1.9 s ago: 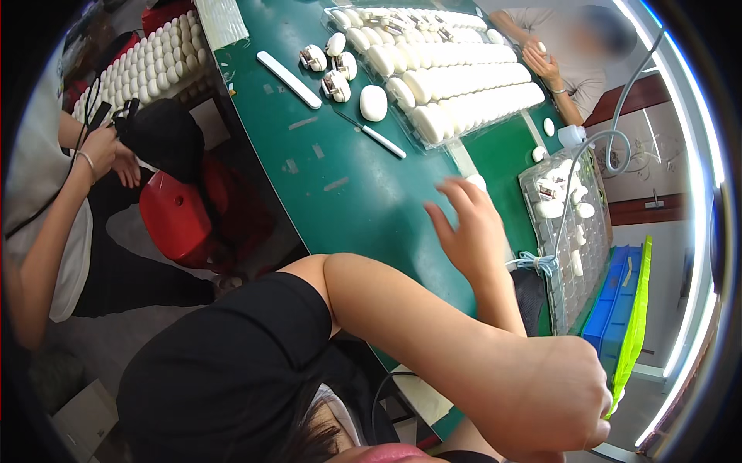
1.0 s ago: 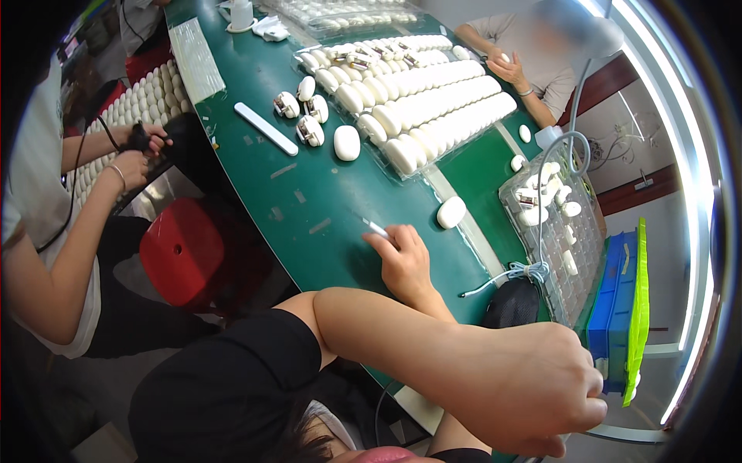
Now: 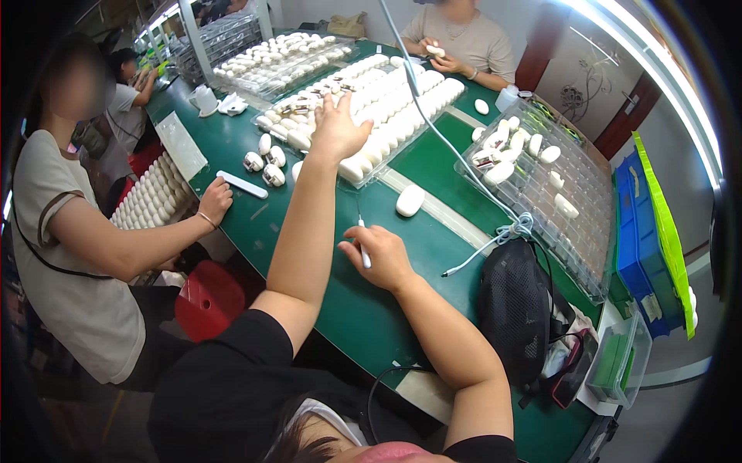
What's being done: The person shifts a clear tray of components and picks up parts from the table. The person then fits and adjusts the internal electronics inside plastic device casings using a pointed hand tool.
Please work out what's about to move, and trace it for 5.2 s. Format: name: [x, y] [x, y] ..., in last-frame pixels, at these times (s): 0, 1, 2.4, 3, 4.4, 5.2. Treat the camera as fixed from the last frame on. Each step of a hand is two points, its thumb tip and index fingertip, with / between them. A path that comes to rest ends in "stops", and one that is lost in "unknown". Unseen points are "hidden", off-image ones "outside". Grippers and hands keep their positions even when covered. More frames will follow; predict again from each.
white-handled pointed tool: [363, 241] [371, 235] [422, 278] [610, 291] [669, 235] hidden
clear tray with a few casings: [545, 191] [545, 191] [545, 191] [559, 189] [568, 117] [682, 250]
left hand: [364, 112]/[352, 96] [408, 450]/[382, 431] [396, 114]/[396, 119] [480, 145]/[466, 153] [421, 30]/[418, 44] [620, 142]/[610, 150]
right hand: [343, 244]/[351, 238] [349, 242]/[356, 234] [424, 271]/[406, 261] [601, 284]/[599, 299] [648, 223]/[642, 221] [688, 372]/[689, 363]

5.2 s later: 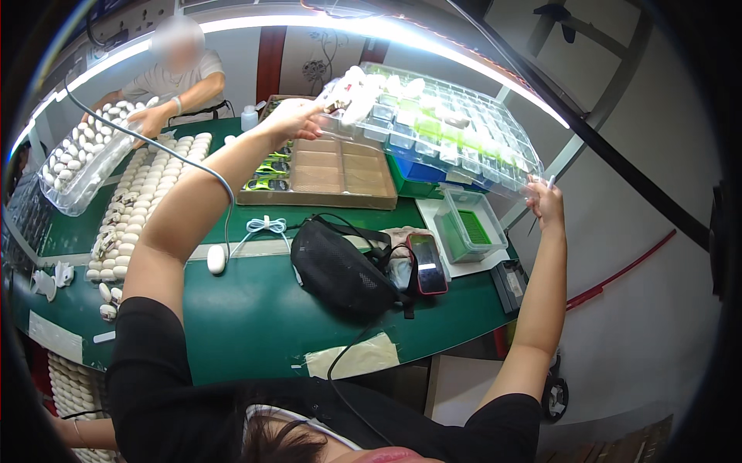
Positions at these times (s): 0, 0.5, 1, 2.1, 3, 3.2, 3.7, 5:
white-handled pointed tool: [545, 194] [548, 205] hidden hidden [580, 260] [610, 317] [658, 404] [613, 153]
clear tray with a few casings: [435, 125] [454, 137] [466, 136] [438, 137] [483, 167] [507, 215] [636, 289] [558, 46]
left hand: [324, 103]/[323, 112] [355, 88]/[355, 108] [390, 116]/[390, 128] [333, 155]/[340, 170] [383, 110]/[395, 114] [384, 142]/[391, 142] [665, 258]/[594, 193] outside
right hand: [529, 182]/[525, 177] [537, 192]/[532, 193] [561, 208]/[549, 210] [531, 191]/[528, 193] [573, 248]/[571, 234] [608, 305]/[609, 283] [675, 379]/[674, 357] [640, 129]/[614, 128]

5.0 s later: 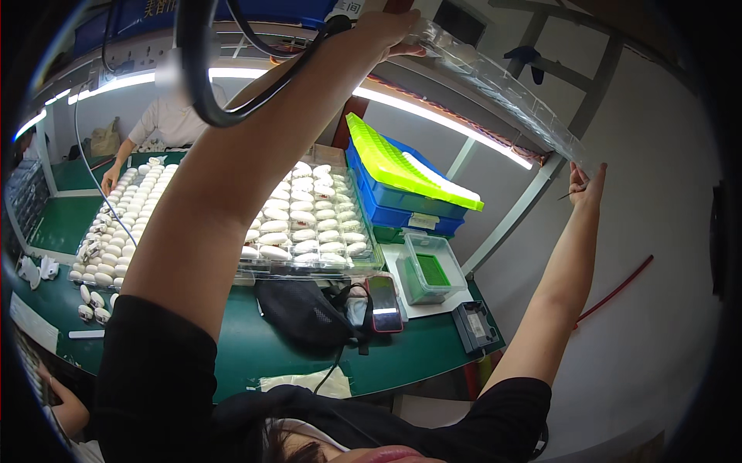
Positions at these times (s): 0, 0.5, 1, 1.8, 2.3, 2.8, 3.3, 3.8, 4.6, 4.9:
white-handled pointed tool: [576, 191] [549, 209] [408, 285] [274, 315] [274, 322] [305, 287] [308, 291] [308, 295] [264, 315] [266, 316]
clear tray with a few casings: [504, 90] [506, 119] hidden hidden hidden hidden hidden hidden hidden hidden
white oval device casing: hidden hidden hidden hidden hidden [226, 225] [226, 225] [234, 225] [233, 319] [239, 321]
left hand: [412, 10]/[418, 23] [440, 61]/[414, 49] [222, 235]/[215, 229] [222, 270]/[201, 253] [213, 276]/[206, 260] [203, 243]/[198, 236] [221, 237]/[215, 225] [232, 236]/[232, 222] [241, 338]/[242, 311] [241, 338]/[242, 311]
right hand: [604, 162]/[578, 165] [571, 181]/[555, 184] [415, 276]/[399, 272] [260, 305]/[259, 299] [258, 315]/[257, 311] [284, 284]/[289, 275] [290, 287]/[295, 277] [290, 290]/[293, 281] [245, 334]/[243, 309] [248, 333]/[244, 308]

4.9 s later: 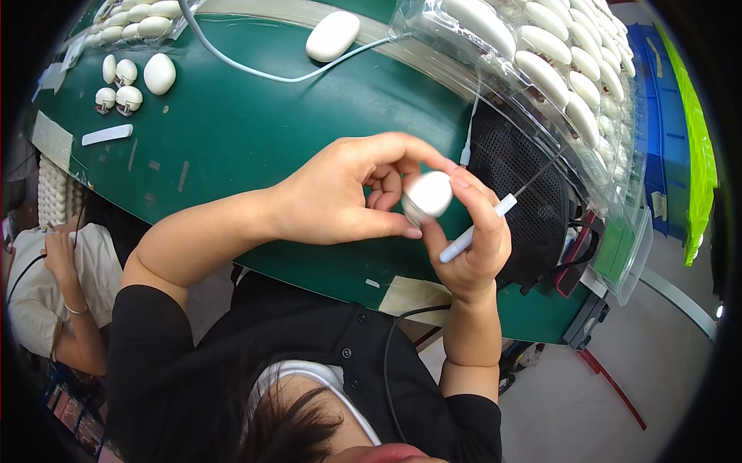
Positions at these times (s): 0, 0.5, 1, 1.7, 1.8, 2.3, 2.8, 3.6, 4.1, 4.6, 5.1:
white-handled pointed tool: [487, 220] [526, 241] [510, 226] [491, 244] [489, 247] [488, 243] [486, 239] [485, 241] [486, 236] stops
white oval device casing: [427, 197] [403, 153] [402, 151] [408, 165] [408, 164] [409, 170] [409, 171] [410, 180] [414, 187] stops
left hand: [410, 231]/[438, 169] [403, 177]/[411, 130] [404, 184]/[415, 132] [410, 204]/[430, 147] [409, 203]/[429, 147] [408, 198]/[439, 152] [410, 204]/[443, 150] [417, 216]/[443, 164] [414, 219]/[443, 167] [416, 226]/[444, 169] [418, 229]/[444, 169]
right hand: [418, 204]/[456, 177] [482, 266]/[501, 206] [566, 286]/[499, 191] [525, 246]/[469, 233] [520, 245]/[467, 234] [508, 228]/[463, 234] [501, 219]/[458, 226] [503, 221]/[457, 232] [508, 211]/[462, 230] stops

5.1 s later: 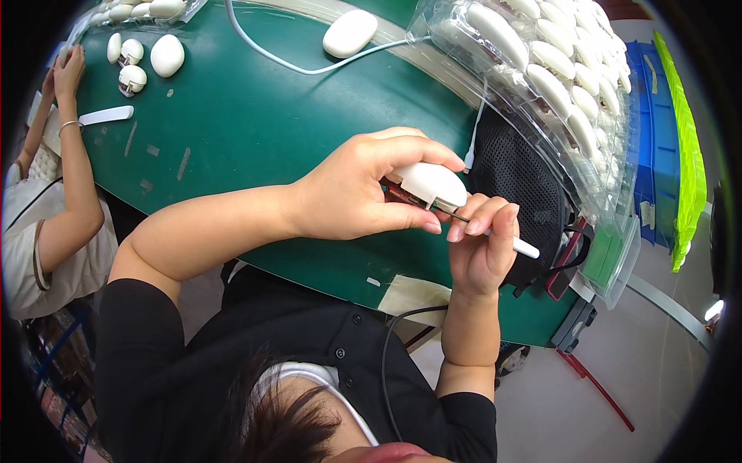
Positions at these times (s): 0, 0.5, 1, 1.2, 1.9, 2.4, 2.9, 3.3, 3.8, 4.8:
white-handled pointed tool: [489, 231] [494, 241] [489, 242] [487, 243] [492, 238] [490, 234] [488, 233] [489, 231] [497, 233] [492, 270]
white oval device casing: [428, 188] [420, 173] [420, 172] [419, 171] [428, 188] [429, 192] [426, 190] [425, 181] [420, 168] [424, 171]
left hand: [426, 226]/[456, 170] [426, 214]/[447, 155] unknown
right hand: [516, 209]/[471, 232] [523, 222]/[475, 233] [514, 222]/[466, 233] [514, 227]/[464, 235] [515, 214]/[469, 232] [514, 207]/[473, 233] [510, 205]/[471, 230] [515, 208]/[471, 229] [525, 214]/[476, 228] [505, 278]/[469, 242]

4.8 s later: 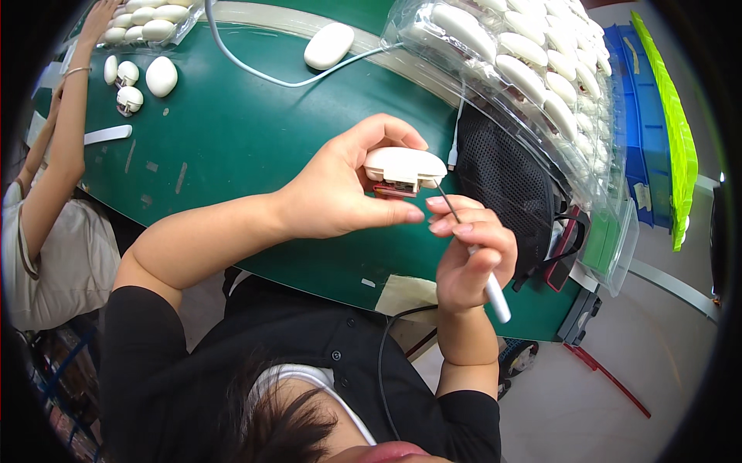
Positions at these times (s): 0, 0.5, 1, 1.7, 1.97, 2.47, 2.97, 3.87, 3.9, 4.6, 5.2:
white-handled pointed tool: [478, 257] [451, 271] [450, 269] [453, 269] [454, 268] [460, 268] [497, 263] hidden hidden [487, 270] [474, 253]
white oval device casing: [405, 169] [404, 168] [401, 169] [401, 169] [399, 170] [398, 172] [363, 153] outside outside outside outside
white oval device casing: hidden hidden hidden hidden hidden hidden hidden hidden hidden outside [324, 143]
left hand: [412, 210]/[423, 150] [413, 190]/[426, 143] [413, 198]/[430, 150] [414, 194]/[431, 153] [413, 194]/[428, 155] [413, 190]/[426, 160] [374, 207]/[377, 96] outside outside outside [295, 109]/[333, 121]
right hand: [491, 263]/[453, 233] [437, 265]/[421, 240] [432, 269]/[419, 242] unknown

